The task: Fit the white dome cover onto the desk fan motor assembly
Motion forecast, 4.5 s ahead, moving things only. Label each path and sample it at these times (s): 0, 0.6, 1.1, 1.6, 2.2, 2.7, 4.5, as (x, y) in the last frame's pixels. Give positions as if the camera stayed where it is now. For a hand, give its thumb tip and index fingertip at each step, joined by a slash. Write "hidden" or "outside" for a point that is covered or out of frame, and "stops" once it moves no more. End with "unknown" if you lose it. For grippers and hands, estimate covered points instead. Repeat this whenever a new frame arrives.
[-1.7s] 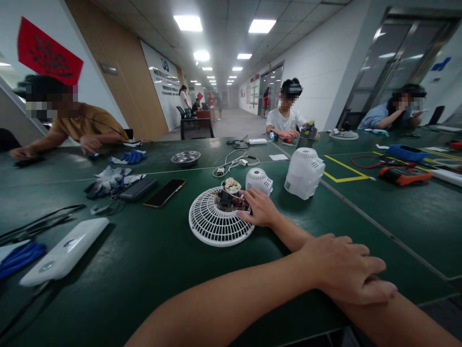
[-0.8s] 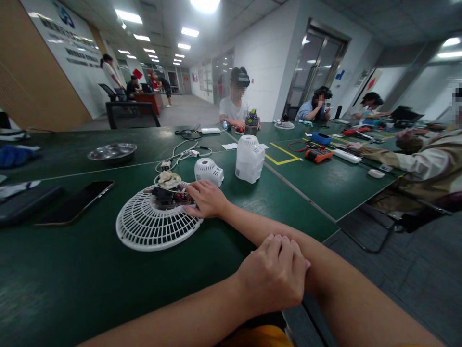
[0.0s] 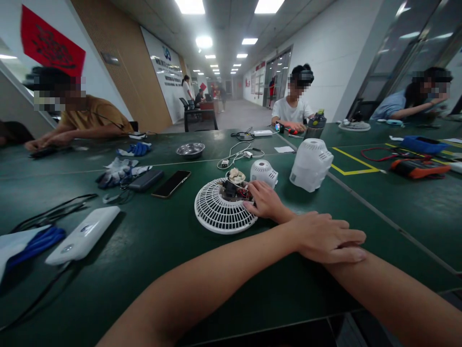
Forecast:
white fan grille with motor assembly: (227, 202) (227, 202) (227, 202) (228, 203) (229, 210) (225, 217) (234, 224)
white vented dome cover: (263, 174) (263, 174) (263, 174) (261, 167) (238, 183) (242, 192) (237, 196)
left hand: (372, 259)/(358, 250) (354, 274)/(342, 253) (195, 188)/(193, 186) (205, 189)/(205, 187) (208, 190)/(209, 187) (218, 200)/(220, 192) (231, 225)/(222, 179)
right hand: (242, 202)/(243, 185) (243, 202)/(243, 185) (261, 181)/(267, 164) (268, 170)/(268, 167) (246, 196)/(249, 171) (249, 207)/(249, 177) (241, 224)/(240, 184)

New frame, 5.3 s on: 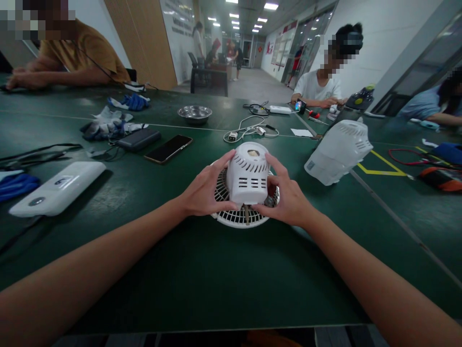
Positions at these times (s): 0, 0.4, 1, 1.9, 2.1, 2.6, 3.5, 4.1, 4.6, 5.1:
white fan grille with motor assembly: (245, 206) (237, 191) (236, 191) (237, 191) (237, 192) (237, 190) (243, 183) (235, 175) stops
white vented dome cover: (248, 174) (255, 166) (255, 165) (256, 164) (256, 165) (257, 165) (266, 163) (301, 163) stops
white vented dome cover: (351, 137) (351, 137) (351, 137) (351, 137) (351, 137) (351, 137) (351, 137) (351, 137) (339, 133) (355, 111)
stack of white dome covers: (338, 154) (338, 154) (338, 154) (338, 154) (338, 154) (338, 154) (338, 154) (338, 154) (334, 148) (332, 135)
left hand: (237, 209)/(233, 151) (213, 160)/(214, 156) (215, 164)/(216, 159) (214, 164)/(217, 160) (215, 164)/(217, 160) (213, 162)/(215, 158) (222, 168)/(220, 170) (218, 166)/(217, 167) stops
right hand: (254, 207)/(264, 155) (277, 182)/(277, 152) (259, 196)/(272, 152) (260, 195)/(273, 154) (260, 194)/(274, 153) (261, 194)/(275, 153) (277, 170)/(274, 160) (307, 162)/(322, 142) (317, 165)/(341, 157) (316, 152)/(344, 143)

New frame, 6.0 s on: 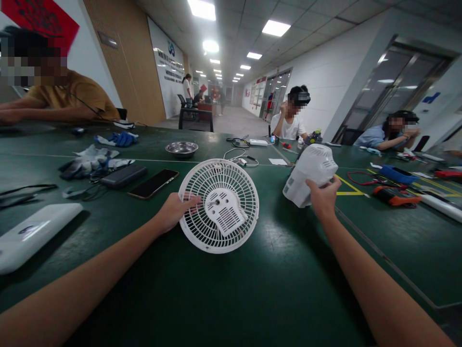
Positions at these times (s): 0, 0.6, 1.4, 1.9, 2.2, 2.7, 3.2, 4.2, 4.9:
white fan grille with motor assembly: (219, 205) (218, 205) (218, 206) (219, 207) (219, 207) (219, 205) (219, 204) (225, 208) (216, 222)
white vented dome cover: (315, 157) (321, 161) (321, 159) (262, 186) (263, 188) (256, 188) stops
stack of white dome covers: (304, 173) (311, 176) (304, 184) stops
left hand: (201, 199)/(202, 200) (201, 199)/(201, 200) (201, 199)/(201, 201) (201, 199)/(202, 200) (202, 198)/(203, 200) (200, 197)/(200, 198) (199, 195)/(199, 197) (182, 182)/(202, 196) (199, 197)/(203, 200)

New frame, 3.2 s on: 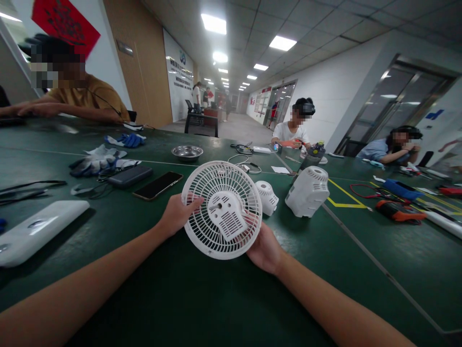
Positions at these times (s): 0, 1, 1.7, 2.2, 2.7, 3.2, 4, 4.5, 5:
white fan grille with motor assembly: (222, 209) (228, 213) (217, 227) stops
left hand: (203, 199)/(202, 201) (187, 185)/(206, 200) (202, 201)/(205, 203) stops
right hand: (245, 213)/(239, 211) (254, 215)/(260, 198) (238, 233)/(241, 217) (239, 233)/(242, 218) (246, 220)/(243, 220) (246, 218)/(245, 222) (246, 218)/(247, 221) (246, 221)/(245, 220) (245, 222)/(244, 222)

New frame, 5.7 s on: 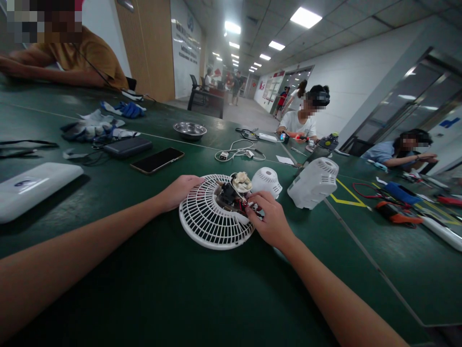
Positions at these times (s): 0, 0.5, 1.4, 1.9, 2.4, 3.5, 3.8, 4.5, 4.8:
right hand: (249, 207)/(247, 207) (256, 202)/(255, 193) (266, 189)/(280, 171) (285, 178)/(275, 180) (284, 187)/(272, 184) (275, 190)/(270, 182) stops

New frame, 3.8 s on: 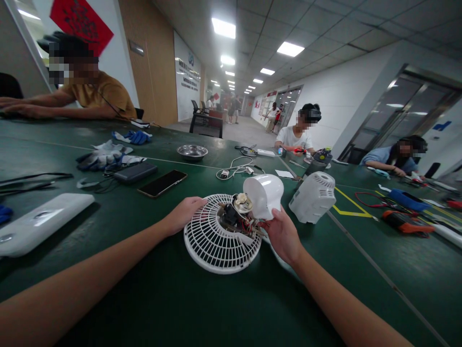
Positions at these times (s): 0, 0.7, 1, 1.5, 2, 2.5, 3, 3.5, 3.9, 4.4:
white vented dome cover: (264, 196) (261, 196) (261, 197) (260, 196) (254, 197) (244, 204) stops
right hand: (272, 208)/(268, 199) (272, 207)/(269, 200) (272, 207)/(268, 199) (272, 207)/(268, 199) (263, 214)/(265, 199) (251, 228)/(257, 200) (250, 229)/(257, 201) (249, 231)/(256, 202) stops

